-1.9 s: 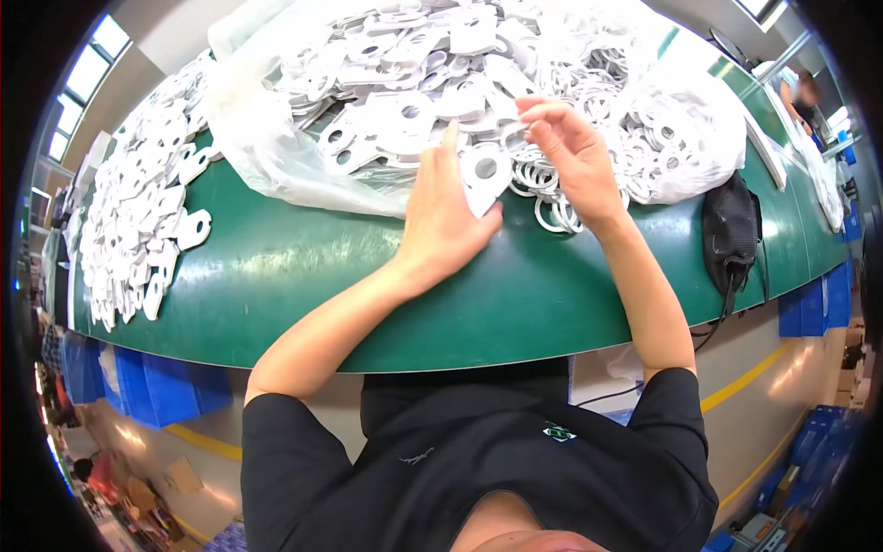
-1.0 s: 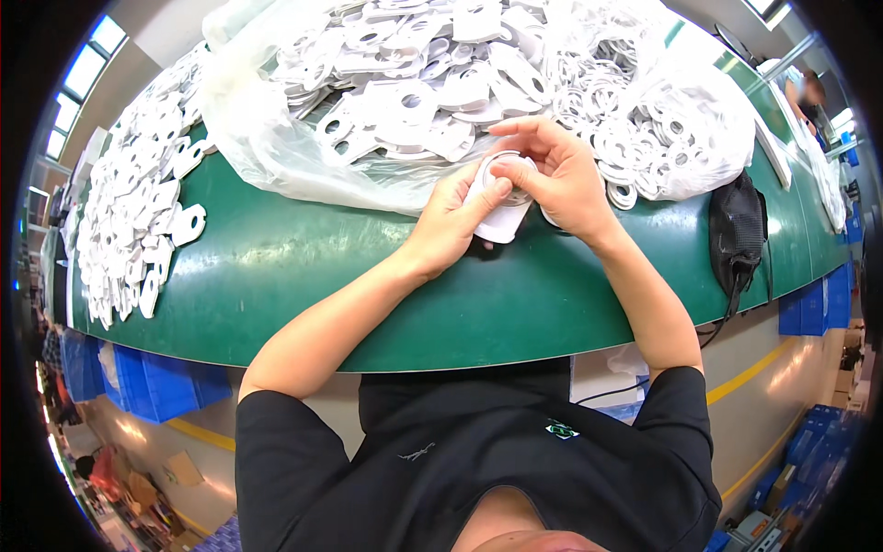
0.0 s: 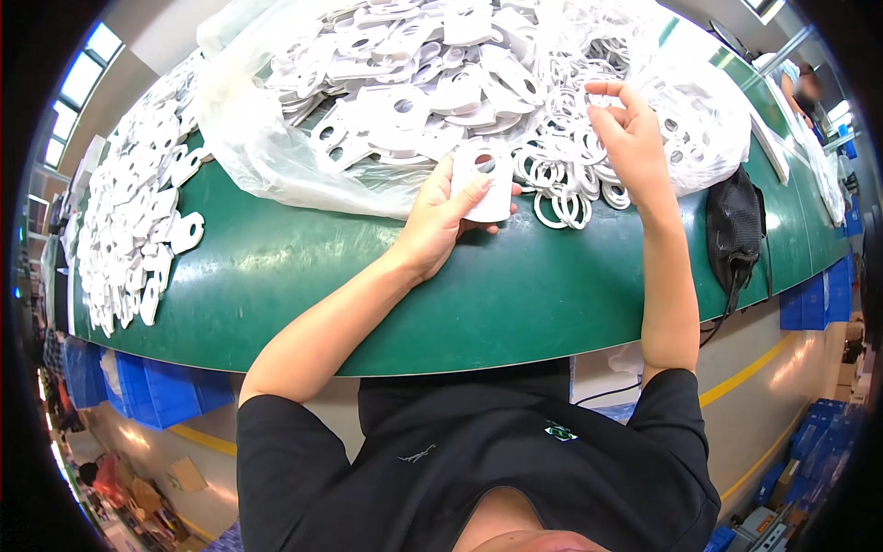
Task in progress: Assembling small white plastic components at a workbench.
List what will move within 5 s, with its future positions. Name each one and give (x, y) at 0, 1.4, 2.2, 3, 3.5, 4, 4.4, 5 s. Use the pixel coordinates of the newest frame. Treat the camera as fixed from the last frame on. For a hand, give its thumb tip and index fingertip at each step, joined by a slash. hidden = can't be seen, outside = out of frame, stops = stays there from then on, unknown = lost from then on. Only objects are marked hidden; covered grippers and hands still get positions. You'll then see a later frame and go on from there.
white plastic plate with hole: (483, 182) (489, 182) (497, 220) (504, 195) (493, 189) (492, 172) hidden hidden
small white plastic ring: (484, 163) (490, 161) (505, 200) (491, 193) (479, 174) (488, 153) hidden hidden
thin white plastic ring: hidden (494, 164) (507, 203) (491, 195) (479, 174) (488, 153) hidden hidden
left hand: (487, 175)/(490, 155) (491, 193)/(493, 155) (484, 182)/(488, 192) (476, 169)/(492, 188) (476, 170)/(473, 158) (496, 198)/(479, 166) (342, 77)/(343, 77) (408, 95)/(376, 84)
right hand: (590, 108)/(590, 89) (509, 152)/(510, 149) (501, 175)/(502, 173) (501, 165)/(494, 162) (493, 164)/(493, 165) (502, 163)/(514, 155) (530, 136)/(526, 130) (573, 114)/(573, 106)

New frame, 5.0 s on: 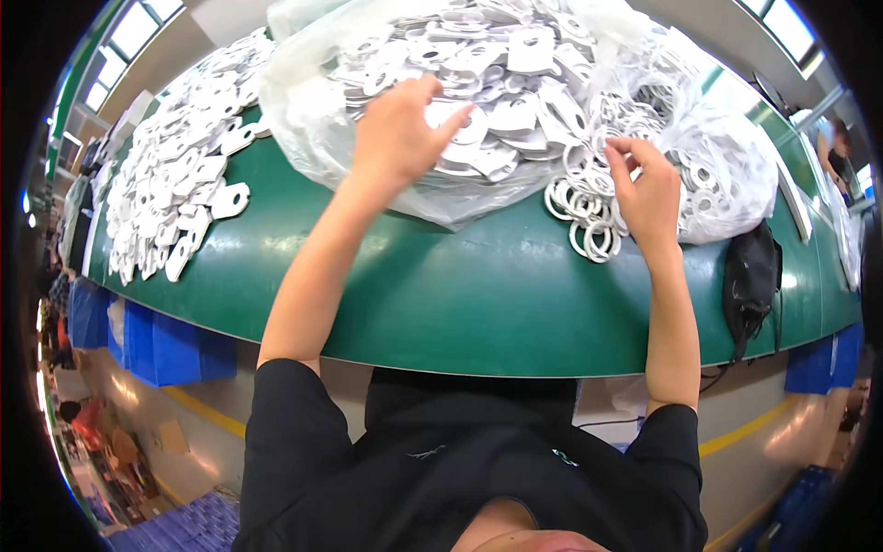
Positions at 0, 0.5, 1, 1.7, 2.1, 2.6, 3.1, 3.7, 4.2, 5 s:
white plastic plate with hole: (466, 128) (462, 133) (517, 213) (502, 213) (508, 209) (517, 202) (518, 201) (512, 200) (522, 233) (530, 212)
small white plastic ring: hidden hidden (519, 194) (503, 192) (501, 191) (515, 184) (519, 182) (515, 182) (531, 217) (519, 209)
thin white plastic ring: hidden hidden hidden hidden hidden (592, 124) (526, 184) (516, 184) (533, 220) (518, 211)
left hand: (465, 111)/(436, 96) (468, 147)/(455, 115) (468, 155)/(539, 182) (518, 185)/(511, 194) (501, 182)/(509, 190) (521, 207)/(524, 184) (522, 210)/(517, 173) (515, 196)/(516, 173) (525, 212)/(521, 209) (494, 176)/(516, 189)
right hand: (613, 151)/(613, 144) (605, 186)/(613, 172) (535, 208)/(532, 191) (545, 188)/(547, 171) (559, 167)/(561, 152) (610, 139)/(606, 138) (541, 183)/(535, 191) (541, 184)/(552, 169) (536, 194)/(536, 197) (537, 186)/(532, 186)

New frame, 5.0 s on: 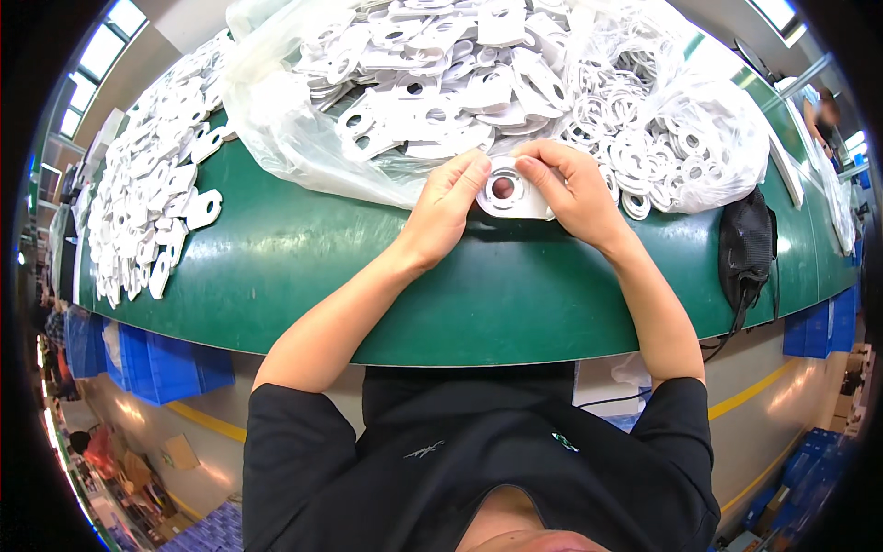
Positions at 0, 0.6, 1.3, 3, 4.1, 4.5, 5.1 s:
white plastic plate with hole: (516, 190) (500, 171) (507, 179) hidden hidden hidden hidden
small white plastic ring: (504, 188) (491, 150) (513, 158) hidden hidden hidden hidden
thin white plastic ring: (504, 190) (491, 150) (513, 158) hidden hidden hidden hidden
white plastic plate with hole: hidden hidden hidden (482, 191) (512, 215) stops
small white plastic ring: hidden hidden hidden (485, 172) (518, 194) stops
left hand: (475, 155)/(499, 167) (488, 157)/(482, 157) (510, 206)/(503, 159) (471, 161)/(497, 164) (504, 225)/(521, 177) (502, 214)/(518, 174) (505, 218)/(518, 176)
right hand: (522, 163)/(517, 163) (517, 160)/(508, 160) (531, 154)/(525, 162) (555, 146)/(555, 140) (522, 182)/(504, 169) (510, 187)/(499, 171) (522, 168)/(510, 162)

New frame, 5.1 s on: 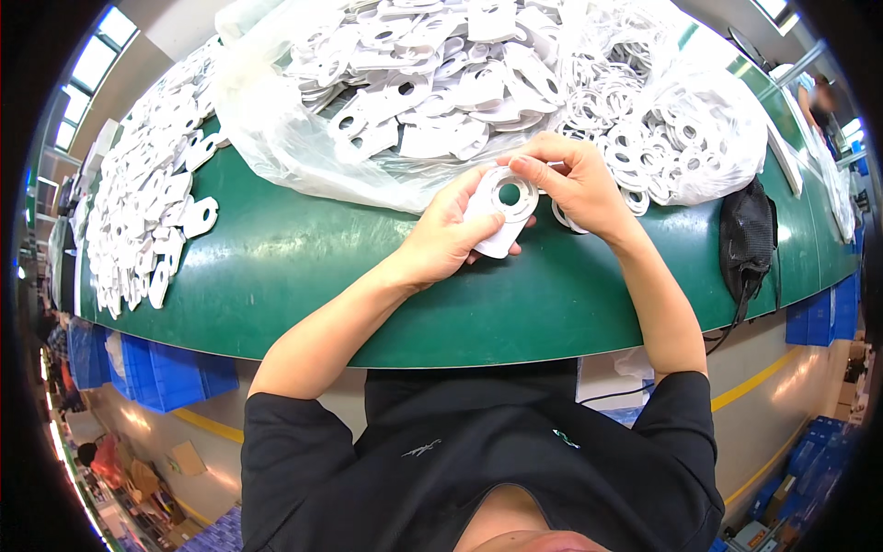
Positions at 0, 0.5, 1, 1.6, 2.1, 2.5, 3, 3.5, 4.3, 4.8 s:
white plastic plate with hole: (501, 213) (501, 222) (500, 170) (509, 207) (487, 174) (493, 189) (216, 71) hidden hidden hidden
small white plastic ring: (509, 195) (508, 204) (489, 152) (495, 203) (481, 155) (493, 169) hidden hidden hidden hidden
thin white plastic ring: (510, 197) (511, 207) (490, 153) (495, 206) (481, 156) (493, 169) hidden hidden hidden hidden
white plastic plate with hole: hidden hidden hidden hidden hidden hidden hidden (335, 54) (482, 199) (466, 193)
small white plastic ring: hidden hidden hidden hidden hidden hidden hidden hidden (493, 164) (464, 171)
left hand: (500, 216)/(513, 172) (497, 194)/(498, 204) (480, 172)/(488, 164) (482, 178)/(487, 201) (502, 189)/(483, 156) (501, 213)/(494, 167) (212, 64)/(233, 66) (343, 58)/(326, 74) (442, 148)/(493, 171) (462, 171)/(473, 157)
right hand: (516, 165)/(504, 159) (511, 180)/(511, 181) (523, 140)/(506, 148) (505, 178)/(497, 171) (507, 158)/(501, 157) (502, 182)/(508, 165) (538, 142)/(531, 135) (638, 131)/(646, 122) (521, 186)/(517, 177) (563, 153)/(571, 146)

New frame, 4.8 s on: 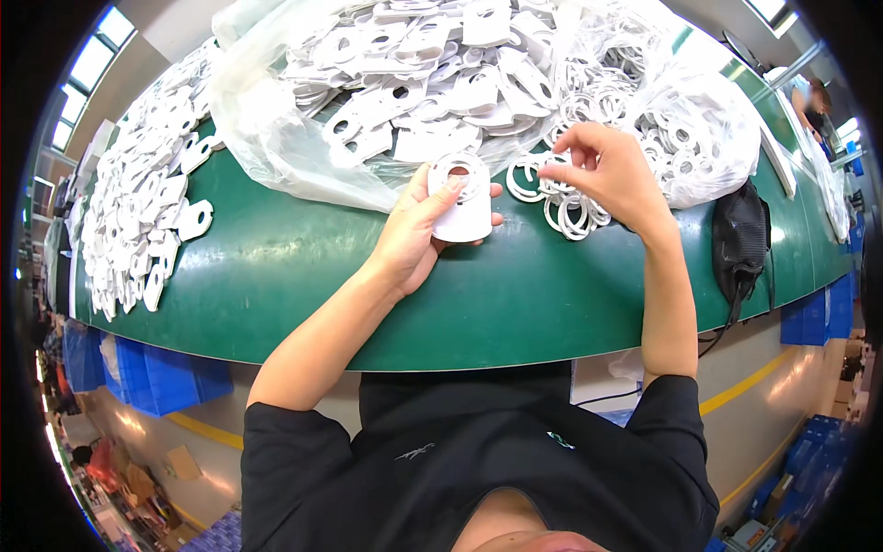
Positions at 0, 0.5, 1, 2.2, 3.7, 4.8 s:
white plastic plate with hole: (461, 197) (473, 198) (496, 226) (493, 225) (499, 224) (463, 187)
small white plastic ring: (458, 175) (474, 180) (505, 204) (502, 207) (486, 217) (463, 164)
thin white plastic ring: hidden (560, 140) (515, 213) (503, 210) (486, 219) (463, 164)
left hand: (457, 175)/(468, 162) (483, 207)/(482, 173) (503, 242)/(506, 187) (500, 224)/(509, 198) (471, 194)/(460, 210) (442, 198)/(448, 177)
right hand: (557, 158)/(565, 151) (566, 137)/(574, 139) (501, 181)/(505, 174) (508, 171)/(506, 163) (493, 191)/(490, 183) (505, 172)/(506, 175)

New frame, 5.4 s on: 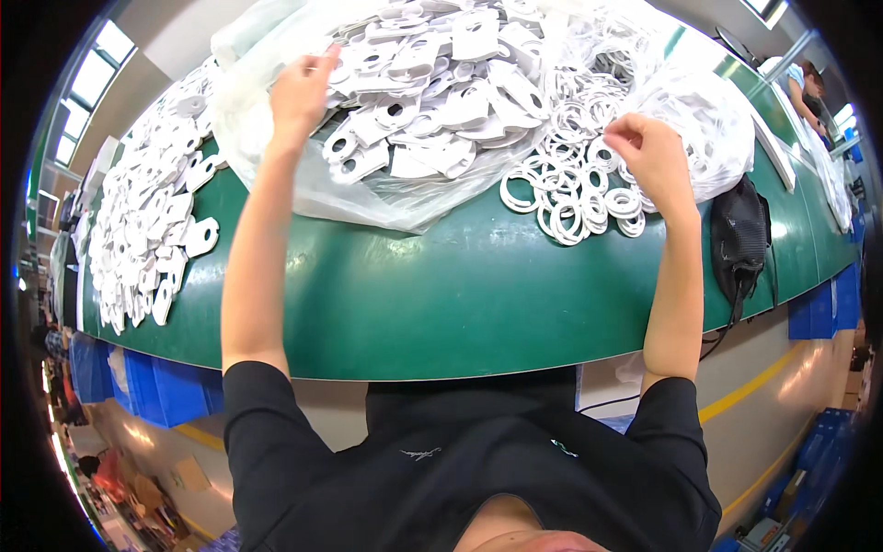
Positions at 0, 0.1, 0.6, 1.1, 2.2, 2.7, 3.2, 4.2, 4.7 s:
white plastic plate with hole: hidden hidden (285, 73) (462, 210) (479, 214) (479, 214) (479, 214) (481, 216) (474, 206)
small white plastic ring: hidden hidden (588, 119) (459, 193) (481, 195) (481, 196) (481, 197) (483, 196) (476, 186)
thin white plastic ring: hidden hidden hidden hidden hidden (570, 116) (584, 97) (580, 120) (571, 122)
left hand: (332, 49)/(320, 67) (377, 58)/(348, 73) (293, 61)/(302, 66) (450, 183)/(470, 182) (473, 226)/(484, 191) unknown
right hand: (614, 142)/(614, 132) (608, 164)/(605, 151) (595, 123)/(601, 117) (523, 171)/(521, 155) (598, 108)/(594, 88) (593, 115)/(591, 95) (599, 111)/(597, 104) (586, 114)/(583, 110) (586, 110)/(579, 112)

